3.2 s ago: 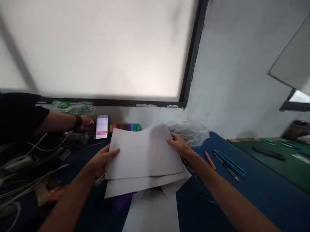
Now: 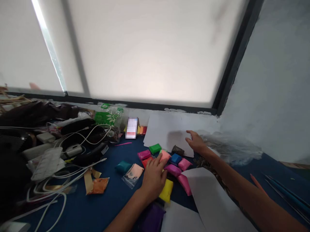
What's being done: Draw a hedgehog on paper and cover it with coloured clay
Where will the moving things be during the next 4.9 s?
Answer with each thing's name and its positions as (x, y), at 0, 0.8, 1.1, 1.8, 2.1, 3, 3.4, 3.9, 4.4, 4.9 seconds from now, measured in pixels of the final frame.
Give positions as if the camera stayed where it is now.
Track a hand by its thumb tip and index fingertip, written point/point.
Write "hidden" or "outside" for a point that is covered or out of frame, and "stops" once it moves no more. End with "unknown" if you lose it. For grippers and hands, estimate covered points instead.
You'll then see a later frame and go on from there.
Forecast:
white paper offcut: (213, 197) (219, 201) (221, 192) (214, 187) (208, 171) (210, 171) (189, 158) (188, 164) stops
small square white drawing paper: (182, 219) (182, 219) (182, 219) (182, 219) (182, 219) outside outside outside outside outside
black pen: outside outside outside outside outside outside outside outside (243, 228) outside
left hand: (169, 168)/(168, 160) (161, 192)/(167, 179) outside/(194, 222) (161, 226)/(170, 206) (138, 211)/(160, 196) outside outside outside outside/(186, 231) outside
right hand: (183, 133)/(183, 130) (191, 198)/(190, 174) (201, 190)/(192, 176) (205, 199)/(197, 188) (221, 186)/(205, 172) (197, 181)/(197, 175) (181, 171)/(180, 162) outside (235, 224)/(225, 218) outside/(198, 215)

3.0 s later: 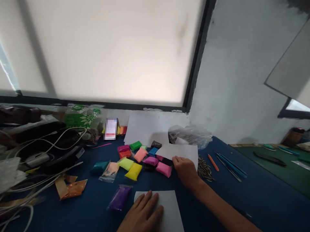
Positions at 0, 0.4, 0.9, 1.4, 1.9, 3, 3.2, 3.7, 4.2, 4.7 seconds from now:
white paper offcut: (179, 155) (164, 148) (163, 152) stops
black pen: (240, 211) (240, 211) (215, 196) (192, 182) (179, 194) (169, 191) (160, 189) (174, 191) (163, 186) (160, 186)
left hand: (153, 225)/(163, 208) (151, 230)/(162, 209) (151, 228)/(164, 209) (152, 228)/(161, 203) (153, 225)/(160, 206) (160, 212)/(161, 203) (158, 203)/(155, 199) (135, 223)/(146, 194) (134, 227)/(145, 195) (131, 230)/(144, 198)
right hand: (171, 165)/(171, 160) (158, 159)/(157, 152) (207, 189)/(209, 188) (192, 185)/(187, 184) (168, 192)/(168, 186) (158, 196)/(165, 213) (167, 192)/(163, 182) (159, 197)/(157, 198) (153, 195)/(157, 199) (150, 199)/(151, 201)

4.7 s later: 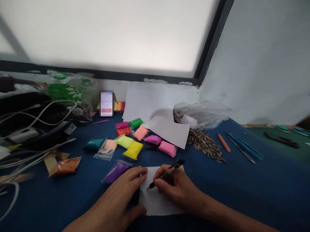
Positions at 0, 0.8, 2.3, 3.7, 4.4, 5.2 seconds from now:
right hand: (152, 182)/(154, 183) (153, 185)/(152, 185) (154, 187)/(153, 185) (154, 189)/(152, 186) (157, 189)/(156, 186) (160, 184)/(160, 183)

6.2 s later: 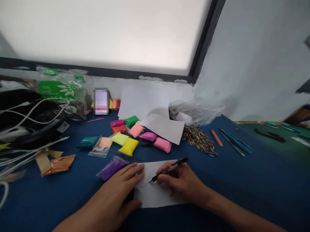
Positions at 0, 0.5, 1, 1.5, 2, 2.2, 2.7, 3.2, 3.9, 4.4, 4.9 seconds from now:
black pen: (168, 170) (169, 171) (168, 172) (170, 169) (176, 166) (178, 165) (183, 164) (185, 166) (186, 168) (188, 171) (192, 175)
left hand: (133, 197)/(147, 174) (135, 198)/(150, 171) (134, 199)/(150, 171) (135, 197)/(150, 171) (135, 199)/(151, 176) (135, 197)/(150, 174) (135, 198)/(150, 174) (137, 198)/(151, 174) (144, 197)/(154, 169) (145, 195)/(154, 171) (145, 194)/(154, 169)
right hand: (156, 177)/(156, 175) (156, 179)/(157, 175) (155, 179)/(156, 177) (157, 176)/(158, 174) (163, 172)/(162, 171) (165, 172)/(165, 170) (168, 170)/(172, 172) (171, 172)/(176, 174) (172, 172)/(176, 175) (175, 174)/(180, 180) (178, 177)/(185, 181)

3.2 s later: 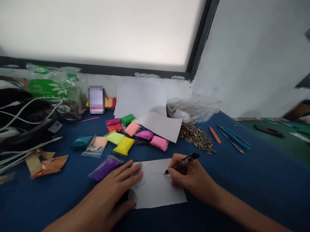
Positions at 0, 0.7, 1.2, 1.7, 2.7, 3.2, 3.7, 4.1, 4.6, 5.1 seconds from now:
black pen: (181, 164) (182, 166) (185, 169) (189, 173) (190, 175) (189, 178) (171, 189) (162, 193) (162, 191) (167, 192)
left hand: (132, 198)/(146, 173) (140, 197)/(149, 168) (141, 195)/(150, 170) (141, 194)/(150, 168) (140, 195)/(149, 167) (140, 195)/(149, 168) (136, 197)/(145, 169) (134, 199)/(143, 168) stops
right hand: (166, 171)/(172, 173) (168, 171)/(172, 174) (171, 173)/(176, 179) (175, 176)/(181, 179) (179, 183)/(185, 185) (178, 188)/(184, 189) (156, 193)/(149, 190) (149, 194)/(141, 192) (148, 193)/(141, 191) (151, 193)/(144, 192)

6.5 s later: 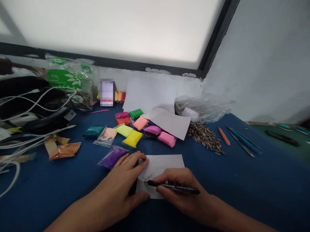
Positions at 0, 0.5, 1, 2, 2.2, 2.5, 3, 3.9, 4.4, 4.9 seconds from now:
black pen: (172, 187) (172, 187) (173, 187) (186, 165) (185, 159) (177, 161) (166, 171) (165, 170) (170, 167) (194, 167)
right hand: (158, 188)/(150, 184) (159, 187)/(150, 182) (159, 186)/(151, 183) (171, 169)/(167, 170) (170, 161)/(175, 174) (163, 163)/(166, 173) (151, 174)/(151, 179) (151, 173)/(151, 181) (155, 170)/(157, 180) (175, 168)/(179, 179)

